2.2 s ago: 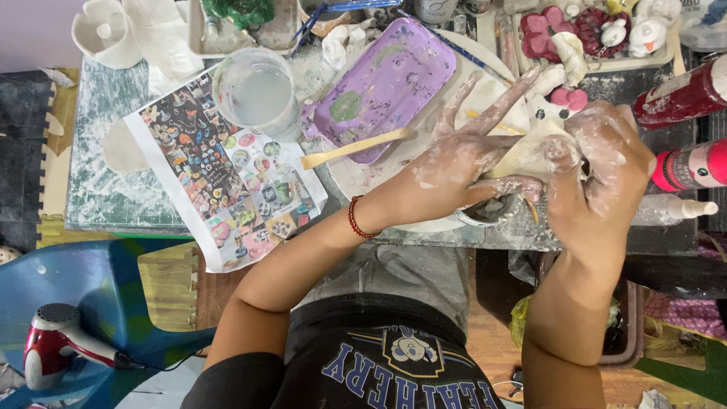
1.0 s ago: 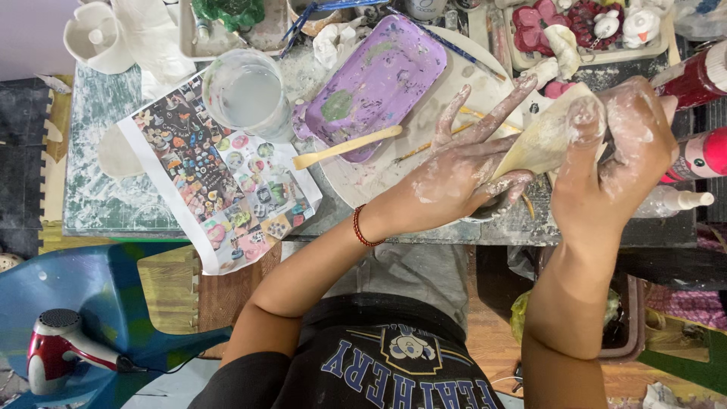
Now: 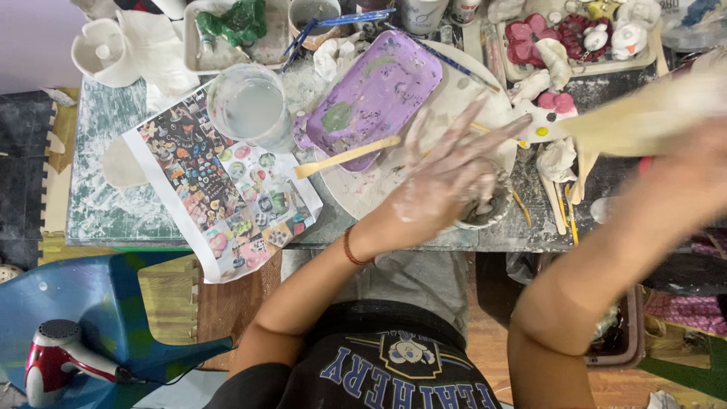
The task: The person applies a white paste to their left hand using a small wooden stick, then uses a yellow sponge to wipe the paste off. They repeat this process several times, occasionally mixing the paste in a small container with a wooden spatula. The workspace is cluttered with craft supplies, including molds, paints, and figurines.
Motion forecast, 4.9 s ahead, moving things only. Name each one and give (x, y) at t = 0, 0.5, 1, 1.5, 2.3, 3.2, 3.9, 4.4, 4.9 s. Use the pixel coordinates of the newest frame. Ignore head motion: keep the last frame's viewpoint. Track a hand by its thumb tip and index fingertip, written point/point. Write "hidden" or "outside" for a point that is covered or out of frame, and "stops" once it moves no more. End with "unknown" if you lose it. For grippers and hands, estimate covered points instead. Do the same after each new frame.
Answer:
yellow half-round sponge: (642, 119) (532, 75) (442, 93) stops
small wooden sculpting stick: (500, 135) (500, 135) hidden hidden (499, 217) (494, 206) (523, 199) (534, 192) (520, 204)
left hand: (482, 178)/(516, 158) (350, 119)/(452, 87) (370, 128)/(481, 105) (356, 118)/(493, 136) (395, 127)/(542, 148) (398, 139)/(529, 165) (389, 154)/(518, 173) (369, 176)/(457, 129) (407, 194)/(483, 150)
right hand: (674, 99)/(653, 109) (578, 68)/(562, 67) (495, 120)/(507, 91) (491, 140)/(504, 105) (518, 230)/(531, 230) (518, 219)/(529, 217) (536, 212)/(547, 209) (556, 208)/(559, 202) (541, 219)/(544, 212)

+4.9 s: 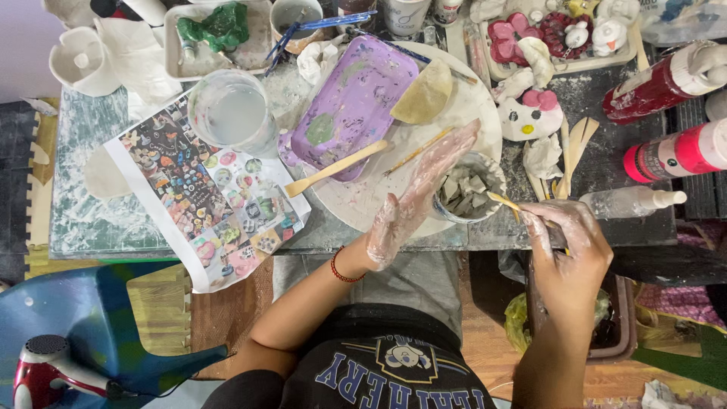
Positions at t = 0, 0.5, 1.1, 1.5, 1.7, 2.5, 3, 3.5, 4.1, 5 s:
small wooden sculpting stick: (508, 202) (531, 205) (449, 211) (450, 200) (458, 194) (566, 170) (527, 201) (476, 234) (475, 207) (463, 200)
left hand: (392, 197)/(468, 150) (397, 192)/(477, 151) (360, 152)/(478, 132) (362, 160)/(480, 134) (363, 165)/(477, 139) (367, 187)/(465, 145) (378, 195)/(462, 142) (358, 154)/(475, 132) (368, 171)/(493, 164) (368, 223)/(455, 156)
right hand: (530, 216)/(533, 209) (555, 222)/(560, 213) (474, 224)/(479, 213) (477, 225)/(480, 214) (483, 218)/(486, 209) (577, 189)/(583, 182) (543, 219)/(545, 210) (491, 250)/(499, 243) (490, 229)/(506, 229) (481, 220)/(488, 213)

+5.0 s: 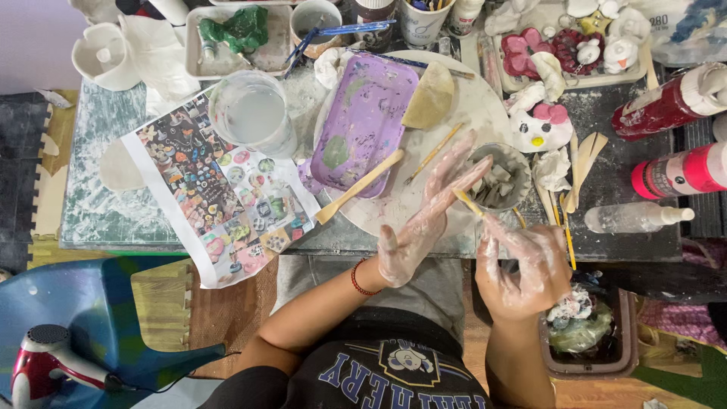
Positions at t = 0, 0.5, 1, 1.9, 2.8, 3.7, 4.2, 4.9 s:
small wooden sculpting stick: (470, 204) (500, 236) (508, 254) (522, 255) (467, 310) (494, 275) (543, 198) (478, 291)
left hand: (378, 224)/(465, 161) (350, 268)/(469, 169) (402, 337)/(440, 162) (440, 334)/(473, 163) (429, 326)/(431, 150) (440, 314)/(434, 146) (455, 313)/(472, 160) (434, 321)/(456, 154)
right hand: (488, 225)/(495, 218) (515, 254)/(526, 244) (531, 270)/(532, 260) (546, 268)/(544, 261) (487, 319)/(490, 304) (517, 273)/(516, 269) (551, 217)/(555, 208) (487, 292)/(495, 284)

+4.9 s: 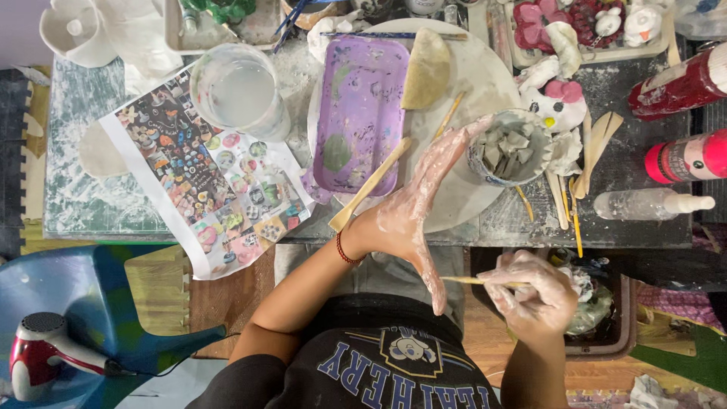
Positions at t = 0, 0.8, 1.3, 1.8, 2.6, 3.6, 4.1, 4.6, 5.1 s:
small wooden sculpting stick: (479, 281) (441, 255) (412, 269) (428, 272) (555, 213) (567, 262) (558, 260) (550, 237) (499, 148)
small cup of clay pieces: (509, 149) (509, 149) (509, 149) (509, 149) (509, 149) (507, 174) (454, 192) (434, 196) (376, 162)
left hand: (433, 314)/(461, 138) (381, 291)/(374, 103) (366, 284)/(328, 112) (406, 270)/(329, 130) (451, 223)/(445, 203) (494, 225)/(472, 125) (438, 264)/(454, 180) (426, 267)/(441, 180) (411, 231)/(363, 147)
right hand: (488, 281)/(497, 274) (459, 265)/(457, 258) (431, 282)/(431, 270) (448, 288)/(445, 276) (555, 219)/(564, 213) (576, 273)/(577, 272) (568, 277)/(574, 278) (565, 243)/(569, 244) (498, 162)/(508, 153)

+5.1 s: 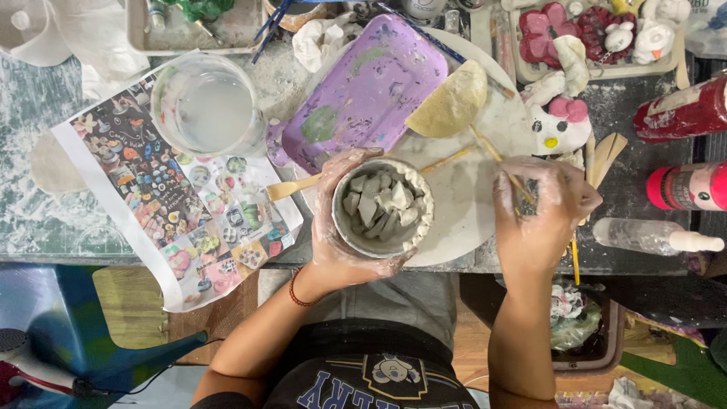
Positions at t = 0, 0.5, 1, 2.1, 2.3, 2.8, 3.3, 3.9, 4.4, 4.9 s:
small wooden sculpting stick: (503, 166) (473, 160) stops
small cup of clay pieces: (382, 208) (428, 256) (409, 229) (446, 214) (451, 215) (451, 214) (452, 215) (448, 229) (436, 229) (436, 229)
left hand: (407, 253)/(356, 164) (434, 300)/(431, 209) (437, 271)/(403, 176) (427, 266)/(421, 165) (431, 261)/(424, 168) (431, 261)/(428, 173) (435, 264)/(429, 178) (436, 271)/(420, 175) (430, 248)/(431, 230) (456, 242)/(469, 227)
right hand: (497, 175)/(510, 167) (466, 191)/(455, 165) (508, 189)/(499, 157) (468, 262)/(502, 215) (466, 258)/(508, 217) (468, 259)/(513, 226) (464, 248)/(504, 204) (481, 243)/(493, 241) (480, 224)/(501, 229) (493, 224)/(487, 208)

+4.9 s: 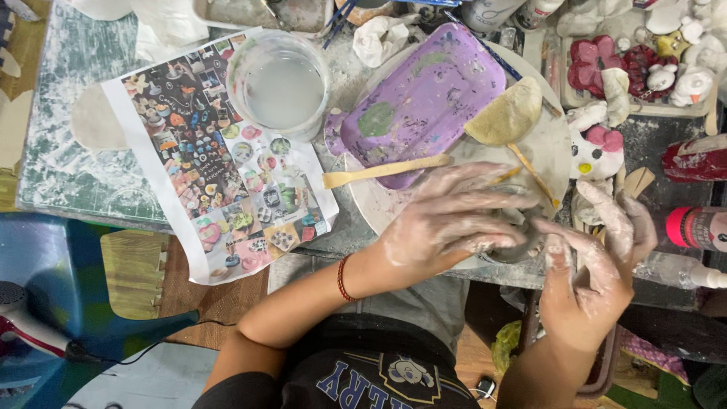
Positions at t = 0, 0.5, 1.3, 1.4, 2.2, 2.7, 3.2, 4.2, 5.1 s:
small cup of clay pieces: (509, 231) (509, 231) (509, 231) (526, 222) (578, 268) (556, 244) (502, 243) (484, 235) (495, 251)
wooden spatula: (386, 169) (386, 169) (386, 169) (386, 169) (386, 169) (386, 169) (391, 172) (593, 330) (566, 323)
left hand: (499, 248)/(520, 234) (475, 232)/(466, 163) (457, 247)/(454, 189) (459, 246)/(456, 191) (509, 296)/(505, 214) (469, 251)/(472, 193) (414, 197)/(421, 166) (492, 350)/(519, 338) (492, 279)/(478, 226)
right hand: (548, 234)/(540, 218) (533, 271)/(588, 228) (470, 263)/(572, 220) (477, 248)/(561, 215) (552, 301)/(581, 221) (510, 271)/(584, 224) (456, 267)/(533, 225) (605, 370)/(604, 328) (565, 352)/(571, 328)

